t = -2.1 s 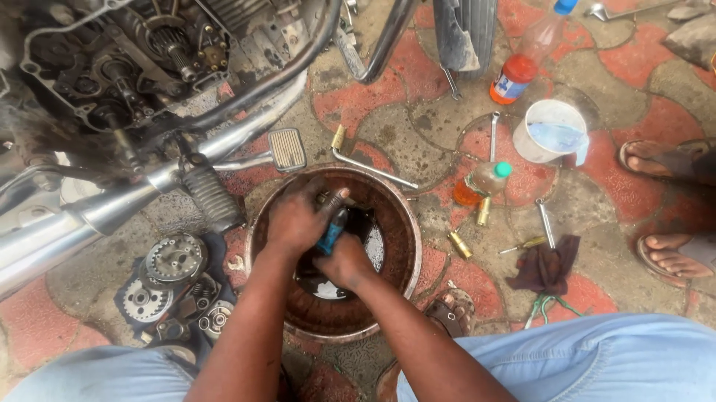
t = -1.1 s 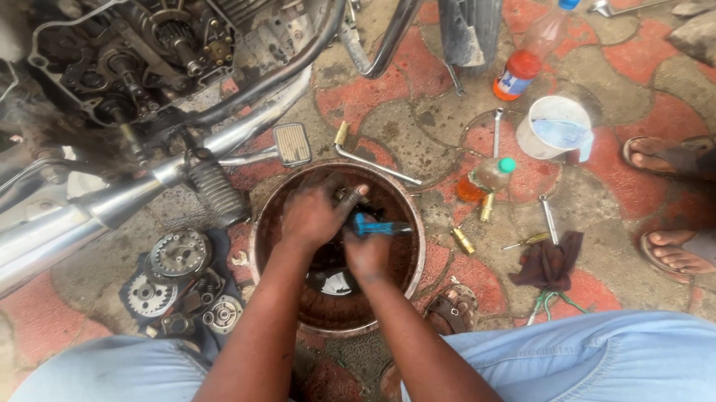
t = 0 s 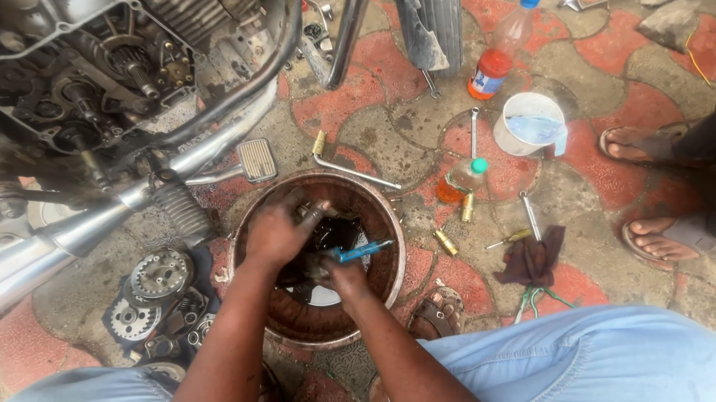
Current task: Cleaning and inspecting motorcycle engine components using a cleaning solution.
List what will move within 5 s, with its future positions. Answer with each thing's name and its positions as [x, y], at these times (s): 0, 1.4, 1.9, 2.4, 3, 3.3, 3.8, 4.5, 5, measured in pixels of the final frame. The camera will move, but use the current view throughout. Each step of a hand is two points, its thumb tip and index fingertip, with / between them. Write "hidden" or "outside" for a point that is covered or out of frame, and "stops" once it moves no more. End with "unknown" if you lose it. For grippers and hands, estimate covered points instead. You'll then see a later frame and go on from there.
blue-handled brush: [358, 252] [342, 279] [332, 279] [340, 276] [328, 273] [318, 281] [318, 268] [322, 273] [337, 252]
silver metal engine cover: [324, 239] [321, 245] [322, 239] [318, 244] [311, 247] [304, 250] [273, 267] [272, 264] [293, 257]
left hand: [326, 206]/[304, 192] [323, 203]/[304, 193] [320, 196]/[304, 189] [318, 199]/[299, 190] [316, 208]/[299, 200] [310, 208]/[293, 196] [316, 215]/[299, 198] [321, 214]/[297, 215] [300, 200]/[283, 189]
right hand: [323, 260]/[317, 260] [319, 294]/[315, 283] [306, 294]/[299, 280] [345, 265]/[339, 269] [344, 265]/[341, 259] [345, 290]/[342, 266] [321, 280]/[319, 270] [332, 288]/[326, 277] [336, 258]/[334, 250]

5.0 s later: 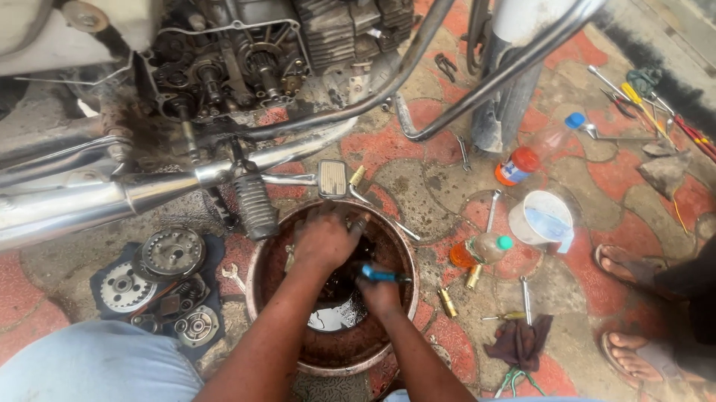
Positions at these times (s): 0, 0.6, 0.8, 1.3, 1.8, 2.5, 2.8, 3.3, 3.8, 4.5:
blue-handled brush: [379, 275] [379, 270] [406, 270] [406, 269] [375, 259] [412, 254] [376, 231] stops
silver metal engine cover: [340, 268] [350, 262] [350, 263] [354, 261] [354, 263] [347, 279] [334, 279] [335, 272] [346, 291] [342, 273]
green-capped plastic bottle of orange liquid: [479, 250] [479, 250] [479, 250] [479, 250] [479, 250] [479, 250] [479, 250] [471, 252] [487, 205] [475, 297]
left hand: [366, 219]/[345, 204] [361, 214]/[337, 196] [361, 212]/[336, 195] [364, 215]/[339, 197] [361, 211]/[345, 198] [360, 255]/[369, 222] [354, 284]/[342, 219] [346, 300]/[359, 234] [354, 290]/[326, 272] [325, 232]/[338, 240]
right hand: [356, 279]/[355, 271] [345, 272]/[352, 260] [363, 265]/[355, 262] [366, 261]/[366, 260] [349, 261]/[361, 251] [381, 270]/[394, 256] [434, 258]/[447, 258] [459, 246]/[483, 243] [481, 209]/[494, 184] [463, 282]/[486, 221]

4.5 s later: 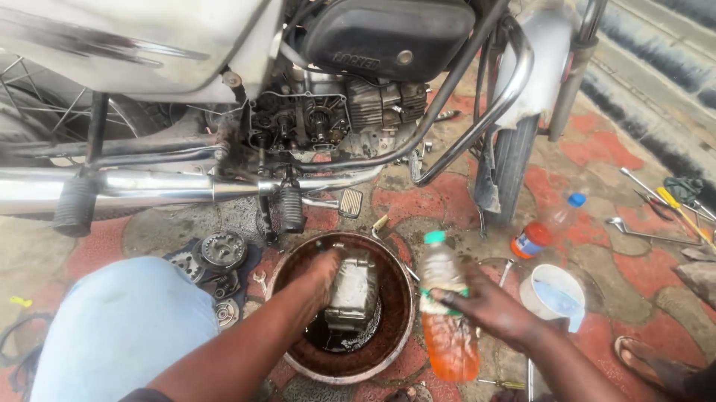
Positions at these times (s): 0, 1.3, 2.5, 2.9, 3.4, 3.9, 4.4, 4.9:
silver metal engine cover: [350, 290] [362, 283] [367, 275] stops
green-capped plastic bottle of orange liquid: [446, 310] [363, 300] [371, 315] [376, 315] [375, 314] [369, 304] [359, 321] [357, 325]
left hand: [343, 253]/[352, 263] [356, 261]/[368, 271] [356, 239]/[378, 254] [360, 240]/[381, 256] [361, 239]/[382, 261] [359, 235]/[368, 256] [355, 233]/[365, 257] [357, 231]/[355, 258]
right hand: [435, 292]/[469, 258] [364, 314]/[369, 310] [359, 340]/[378, 326] [364, 330]/[384, 325] [367, 325]/[376, 324] [369, 314]/[373, 313] [361, 326]/[381, 323] [359, 331]/[372, 333]

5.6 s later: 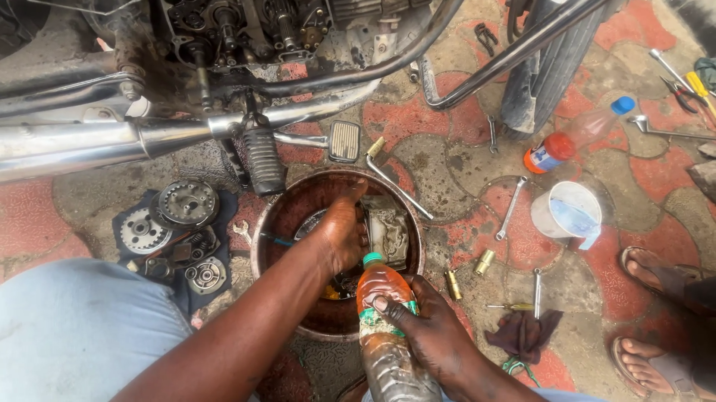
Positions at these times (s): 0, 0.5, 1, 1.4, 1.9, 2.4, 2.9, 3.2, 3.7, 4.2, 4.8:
silver metal engine cover: [384, 234] [365, 236] [371, 236] [368, 245] [348, 233] [351, 242] [359, 239] [361, 238] [349, 235] [359, 233] [362, 227]
green-capped plastic bottle of orange liquid: [389, 328] [387, 327] [399, 320] [413, 330] [424, 316] [411, 317] [402, 319] [398, 327] [406, 320] [404, 330] [408, 325]
left hand: [365, 181]/[364, 213] [362, 201]/[354, 208] [362, 208]/[376, 219] [386, 237]/[371, 226] [386, 254]/[369, 227] [377, 232]/[342, 224] [357, 203]/[357, 210] [351, 205]/[352, 208] [374, 221]/[360, 205] [368, 209]/[355, 196] [330, 196]/[350, 201]
right hand: [381, 302]/[383, 285] [383, 303]/[398, 293] [395, 297]/[402, 282] [415, 322]/[424, 299] [423, 302]/[419, 286] [409, 303]/[408, 288] [403, 306]/[399, 291] [397, 322]/[413, 301] [408, 306]/[421, 289] [402, 323]/[408, 308] [407, 310]/[413, 293]

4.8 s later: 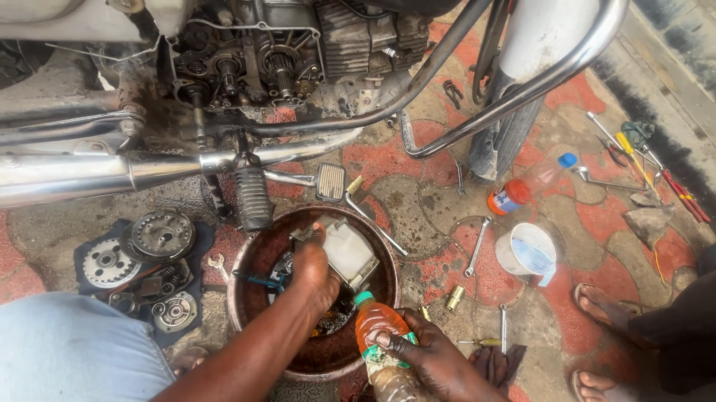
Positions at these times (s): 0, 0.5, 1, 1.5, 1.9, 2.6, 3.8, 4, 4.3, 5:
green-capped plastic bottle of orange liquid: [387, 348] [397, 351] [392, 357] [384, 360] [379, 360] [384, 360] [388, 359] [396, 357] [412, 357] [398, 367]
left hand: [317, 226]/[333, 231] [302, 228]/[320, 235] [309, 221]/[314, 235] [330, 227]/[336, 231] [312, 227]/[324, 229] [316, 234]/[329, 235] [339, 210]/[340, 217] [307, 213]/[323, 226] [305, 219]/[310, 217] [295, 220]/[315, 213]
right hand: [387, 333]/[391, 318] [395, 334]/[394, 320] [387, 340]/[391, 322] [381, 346]/[382, 328] [377, 350]/[384, 327] [380, 347]/[379, 328] [382, 349]/[389, 326] [389, 344]/[391, 320] [400, 331]/[400, 318] [386, 345]/[398, 317]

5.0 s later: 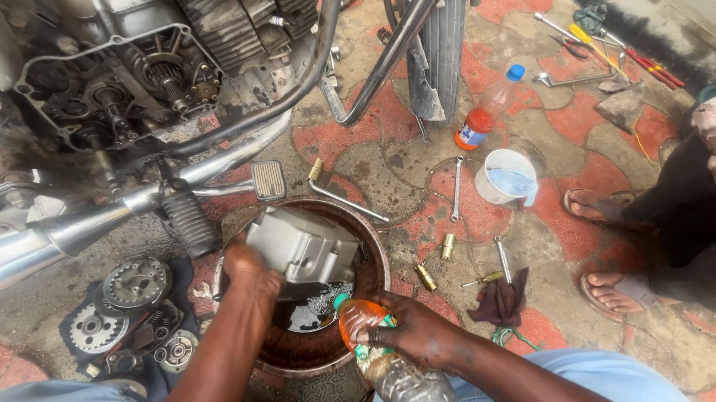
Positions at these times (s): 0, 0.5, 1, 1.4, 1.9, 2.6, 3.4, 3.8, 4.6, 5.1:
silver metal engine cover: [304, 248] [308, 246] [313, 249] [309, 253] [309, 263] [314, 277] [317, 282] [323, 272] [315, 252] [324, 250]
green-capped plastic bottle of orange liquid: [383, 352] [411, 336] [415, 329] [405, 331] [394, 337] [387, 333] [400, 331] [415, 326] [407, 344] [401, 361]
left hand: [239, 240]/[260, 225] [238, 242]/[265, 225] [247, 237]/[269, 223] [266, 222]/[284, 224] [296, 224]/[299, 222] [321, 231]/[317, 231] [341, 263]/[333, 253] [337, 270]/[330, 255] [310, 278]/[295, 271] [326, 257]/[320, 243]
right hand: [360, 336]/[375, 300] [384, 316]/[400, 281] [389, 306]/[402, 284] [381, 312]/[385, 289] [372, 321]/[382, 286] [368, 319]/[379, 287] [375, 309]/[378, 287] [391, 299]/[396, 278] [381, 327]/[374, 297] [375, 353]/[374, 311]

